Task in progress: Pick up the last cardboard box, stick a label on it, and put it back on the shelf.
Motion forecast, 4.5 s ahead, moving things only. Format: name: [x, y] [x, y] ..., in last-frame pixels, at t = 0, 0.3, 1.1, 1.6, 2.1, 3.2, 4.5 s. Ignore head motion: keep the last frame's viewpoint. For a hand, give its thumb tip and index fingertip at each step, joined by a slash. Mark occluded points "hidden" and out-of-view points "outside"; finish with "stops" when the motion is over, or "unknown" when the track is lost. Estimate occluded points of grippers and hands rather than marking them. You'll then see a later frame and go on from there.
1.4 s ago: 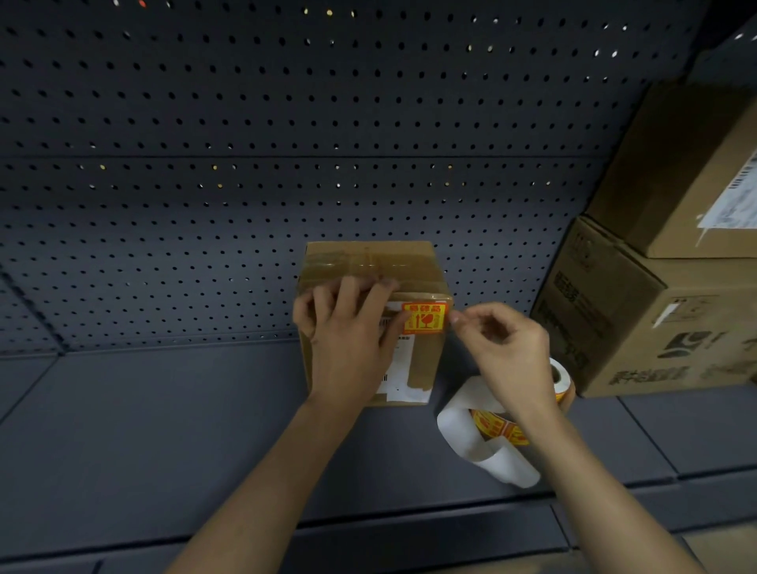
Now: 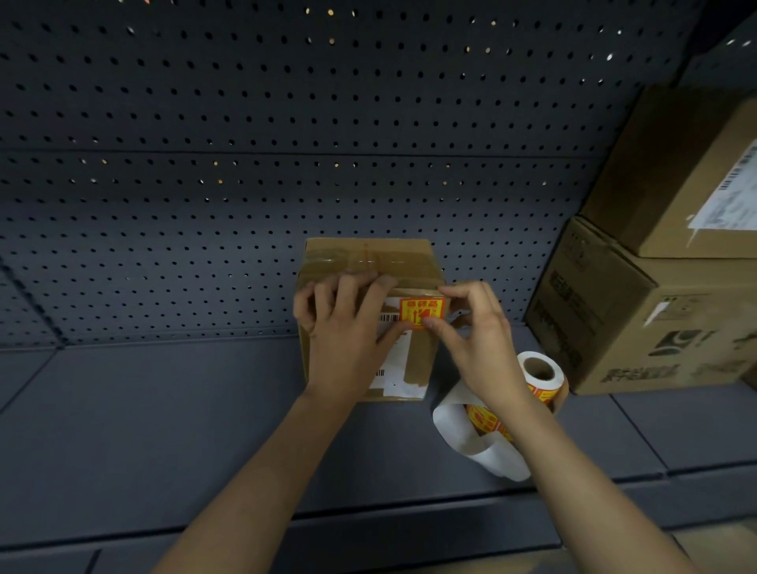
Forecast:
small taped cardboard box: [371, 317] [371, 317] [375, 312] [578, 272] outside outside outside
yellow and red fragile sticker: [422, 312] [415, 312] [432, 303] [693, 304] outside outside outside
left hand: [410, 318]/[381, 281] [374, 312]/[360, 271] [333, 337]/[322, 309] [489, 320]/[477, 288] outside outside outside
right hand: [428, 320]/[441, 293] [434, 314]/[462, 271] [430, 337]/[425, 307] [662, 344]/[663, 300] outside outside outside

